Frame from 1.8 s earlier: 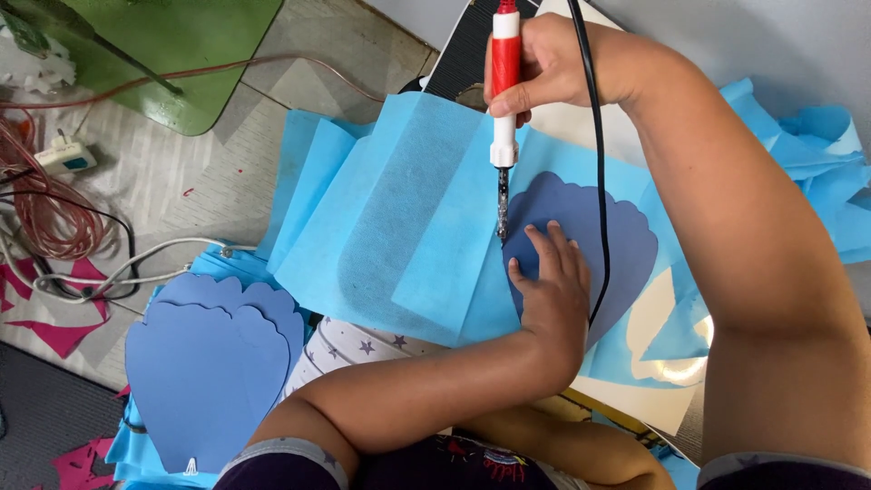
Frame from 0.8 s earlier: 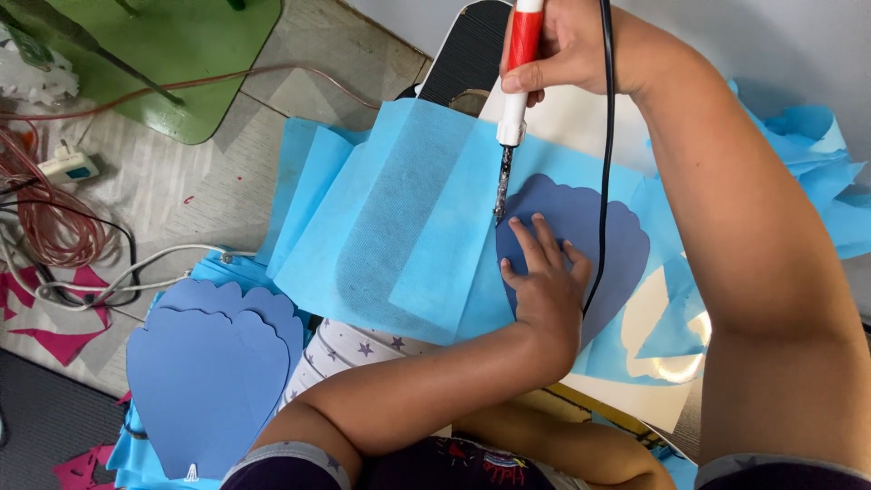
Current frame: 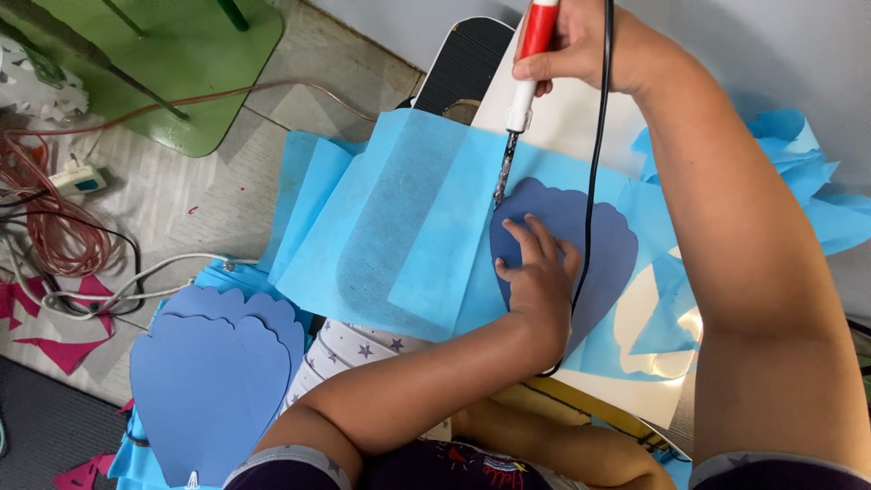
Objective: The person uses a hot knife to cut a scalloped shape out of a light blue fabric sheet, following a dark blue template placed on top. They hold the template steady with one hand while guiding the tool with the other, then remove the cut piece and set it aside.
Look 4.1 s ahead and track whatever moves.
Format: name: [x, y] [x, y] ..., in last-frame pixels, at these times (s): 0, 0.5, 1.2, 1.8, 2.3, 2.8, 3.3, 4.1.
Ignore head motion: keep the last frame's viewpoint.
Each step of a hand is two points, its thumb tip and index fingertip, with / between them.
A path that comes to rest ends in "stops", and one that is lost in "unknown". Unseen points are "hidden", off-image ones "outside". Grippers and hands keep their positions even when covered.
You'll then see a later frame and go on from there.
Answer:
red and white hot knife: [525, 86] [535, 78] [565, 77] [584, 78] [586, 73] outside outside [800, 365]
left hand: [538, 307]/[555, 243] [530, 288]/[550, 231] [556, 322]/[552, 230] [523, 284]/[551, 224] [570, 334]/[560, 224] [533, 306]/[488, 210] [548, 314]/[498, 217] [603, 343]/[589, 236]
right hand: [517, 80]/[520, 45] [527, 68]/[536, 40] [556, 63]/[565, 37] [579, 62]/[585, 46] [581, 52]/[590, 47] outside [850, 380]/[857, 378] [769, 380]/[757, 364]

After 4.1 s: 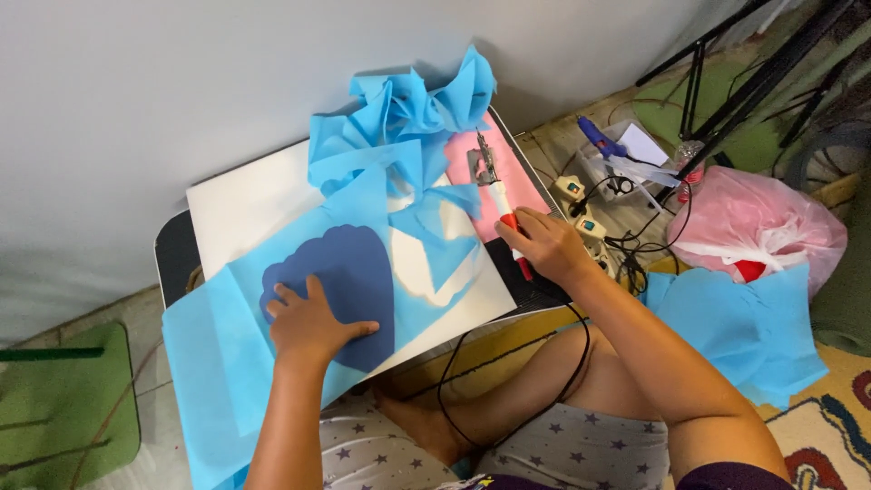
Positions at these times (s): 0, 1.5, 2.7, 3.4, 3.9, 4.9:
dark blue scalloped template: [338, 289] [338, 289] [338, 289] [338, 289] [338, 289] [322, 273]
light blue fabric sheet: [245, 340] [245, 340] [293, 318] [262, 302] [252, 306] [251, 313]
left hand: [380, 327]/[308, 279] [356, 304]/[324, 266] [368, 196]/[357, 181] [376, 302]/[351, 262] [370, 306]/[358, 256] [348, 332]/[283, 305]
right hand: [509, 228]/[499, 224] [374, 319]/[358, 302] [353, 328]/[348, 300] [395, 236]/[382, 210] [397, 294]/[393, 250] [330, 283]/[316, 258]

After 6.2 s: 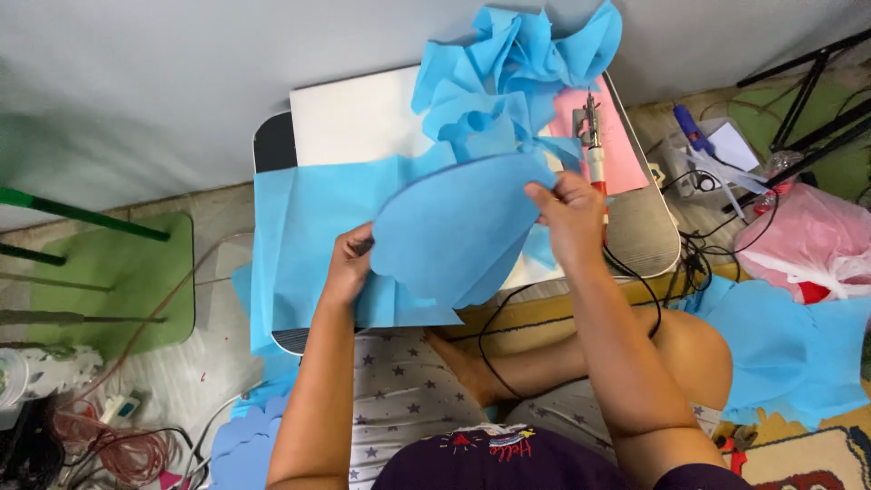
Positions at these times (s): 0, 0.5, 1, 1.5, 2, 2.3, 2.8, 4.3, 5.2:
dark blue scalloped template: [456, 166] [462, 173] [448, 240] [442, 227] [456, 240] [465, 250] [626, 178] [399, 258] [404, 252]
light blue fabric sheet: [340, 218] [340, 218] [340, 218] [340, 218] [340, 218] [340, 218] [347, 257] [326, 235] [326, 235]
light blue scalloped fabric cutout: [460, 229] [458, 244] [793, 374] hidden hidden hidden hidden hidden hidden
left hand: [399, 247]/[400, 226] [390, 237]/[394, 214] [386, 224]/[386, 200] [381, 216]/[379, 194] [384, 236]/[390, 219] [395, 244]/[400, 223] [454, 277]/[408, 230] [356, 276]/[378, 258] [409, 289]/[392, 243]
right hand: [535, 190]/[541, 191] [505, 187]/[515, 183] [843, 323]/[839, 323] unknown

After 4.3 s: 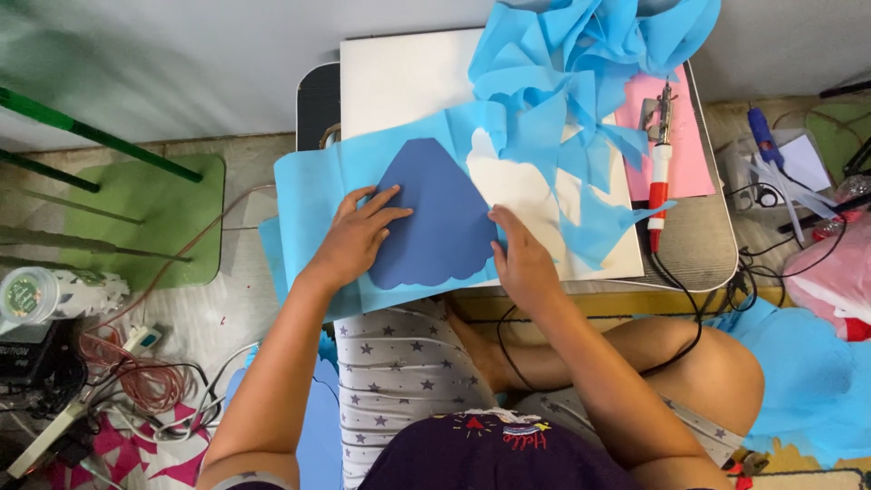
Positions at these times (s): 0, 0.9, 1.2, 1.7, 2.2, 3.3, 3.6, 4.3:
left hand: [382, 229]/[408, 214] [435, 250]/[424, 201] [437, 256]/[425, 201] [442, 270]/[424, 195] [435, 252]/[419, 197] [417, 252]/[410, 194] [415, 255]/[406, 194] [405, 276]/[410, 191]
right hand: [496, 240]/[495, 211] [494, 238]/[509, 212] [494, 240]/[508, 215] [495, 241]/[507, 217] [494, 242]/[504, 217] [484, 258]/[487, 231] [488, 254]/[496, 217] [490, 251]/[488, 225]

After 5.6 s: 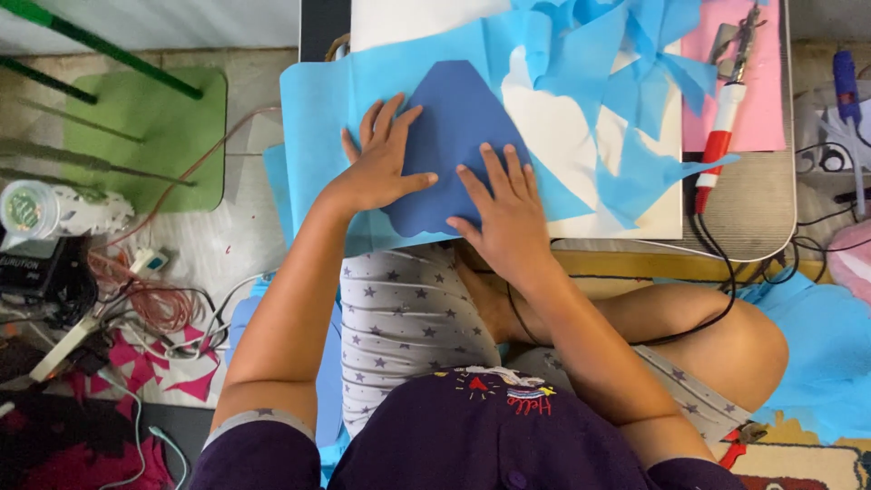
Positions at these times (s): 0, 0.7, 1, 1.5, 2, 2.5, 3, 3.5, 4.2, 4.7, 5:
dark blue scalloped template: [456, 147] [469, 152] [471, 150] [473, 147] [472, 148] [474, 149] [474, 151] [474, 148] stops
left hand: [435, 178]/[422, 110] [449, 152]/[439, 109] [447, 153]/[442, 110] [448, 155]/[448, 114] [455, 166]/[448, 114] [456, 165]/[443, 116] [459, 184]/[442, 112] [458, 174]/[444, 113] [460, 175]/[449, 111] [466, 180]/[452, 112] [463, 172]/[451, 109]
right hand: [451, 216]/[463, 167] [542, 187]/[557, 149] [543, 190]/[555, 157] [561, 188]/[559, 157] [556, 191]/[558, 159] [557, 190]/[559, 158] [511, 209]/[525, 174] [517, 201]/[531, 163] [519, 205]/[541, 178] [540, 195]/[548, 173] [541, 194]/[548, 173]

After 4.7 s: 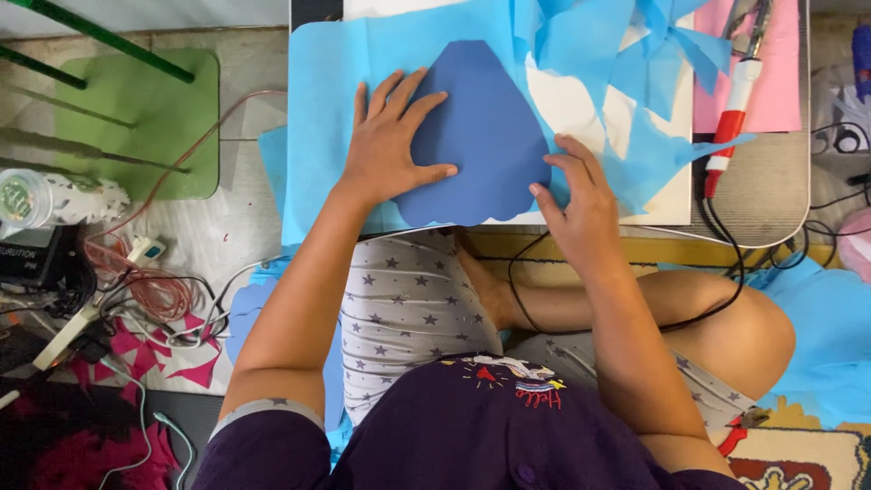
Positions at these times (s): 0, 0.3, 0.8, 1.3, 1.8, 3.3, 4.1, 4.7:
left hand: [460, 168]/[445, 96] [457, 159]/[445, 93] [463, 171]/[454, 98] [466, 186]/[454, 95] [466, 182]/[455, 91] [464, 182]/[453, 92] [467, 188]/[456, 96] [467, 191]/[456, 96]
right hand: [537, 183]/[546, 160] [539, 182]/[546, 160] [538, 181]/[544, 160] [541, 178]/[545, 158] [544, 175]/[550, 153] [601, 161]/[614, 121] [519, 178]/[507, 161] [478, 199]/[474, 181]

